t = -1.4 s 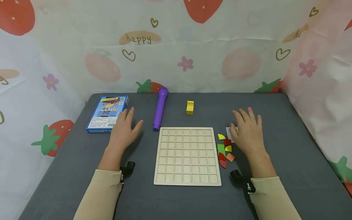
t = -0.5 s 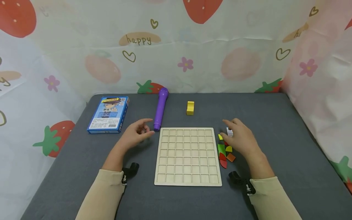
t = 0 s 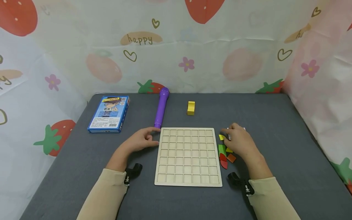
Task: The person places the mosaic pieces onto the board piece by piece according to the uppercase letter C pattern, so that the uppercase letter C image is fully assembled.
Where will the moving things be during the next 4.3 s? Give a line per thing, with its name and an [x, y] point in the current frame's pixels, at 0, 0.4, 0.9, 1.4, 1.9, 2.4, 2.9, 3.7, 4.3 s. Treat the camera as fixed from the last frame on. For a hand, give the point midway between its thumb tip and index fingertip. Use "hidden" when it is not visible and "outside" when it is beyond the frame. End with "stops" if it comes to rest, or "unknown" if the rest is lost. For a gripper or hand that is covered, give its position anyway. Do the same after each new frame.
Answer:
yellow quarter-circle tile: [222, 137] [222, 138] [221, 131] [217, 126] [203, 129] [195, 136] stops
right hand: [218, 133] [217, 136] [216, 131] [212, 127] [199, 130] [192, 136] [191, 139] [195, 135] [218, 130]

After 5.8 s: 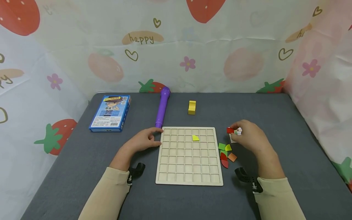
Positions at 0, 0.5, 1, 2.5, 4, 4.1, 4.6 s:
red square tile: [230, 130] [219, 124] [197, 130] [188, 138] stops
right hand: [226, 130] [215, 125] [194, 131] [194, 137] [223, 143] stops

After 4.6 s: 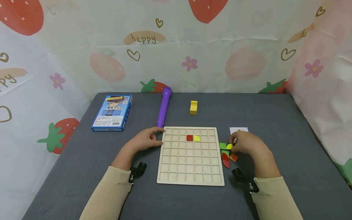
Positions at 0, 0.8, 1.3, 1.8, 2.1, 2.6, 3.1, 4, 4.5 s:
yellow quarter-circle tile: [229, 147] [214, 131] [190, 133] [182, 141] [182, 140] [182, 139] stops
right hand: [226, 145] [211, 130] [188, 132] [182, 140] [181, 139] [183, 139] [191, 131] [216, 139] [219, 142]

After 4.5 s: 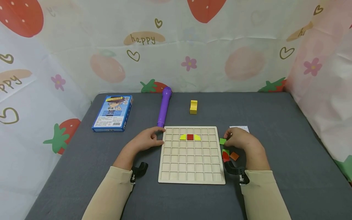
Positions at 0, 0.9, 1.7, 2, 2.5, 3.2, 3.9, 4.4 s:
green square tile: [223, 141] [211, 132] [185, 145] [183, 147] [182, 144] stops
green square tile: [227, 152] [227, 152] [227, 152] [227, 152] [227, 152] [227, 152] [225, 151] [224, 144]
right hand: [219, 140] [208, 133] [185, 143] [183, 145] [181, 143] [202, 134] [222, 148] [219, 143]

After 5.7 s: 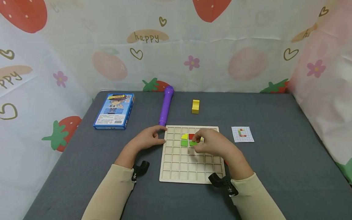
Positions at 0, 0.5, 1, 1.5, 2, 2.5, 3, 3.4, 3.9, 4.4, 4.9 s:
green square tile: [194, 144] [185, 153] [184, 152] stops
red quarter-circle tile: [227, 156] [227, 156] [227, 156] [227, 156] [227, 156] [226, 155] [226, 153] [226, 149] [225, 148] [226, 139] [191, 151]
right hand: [191, 142] [184, 153] unknown

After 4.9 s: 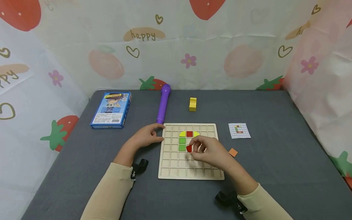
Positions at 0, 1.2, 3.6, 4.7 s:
red quarter-circle tile: [189, 149] [182, 155] stops
orange square tile: [233, 152] [233, 152] hidden [190, 155]

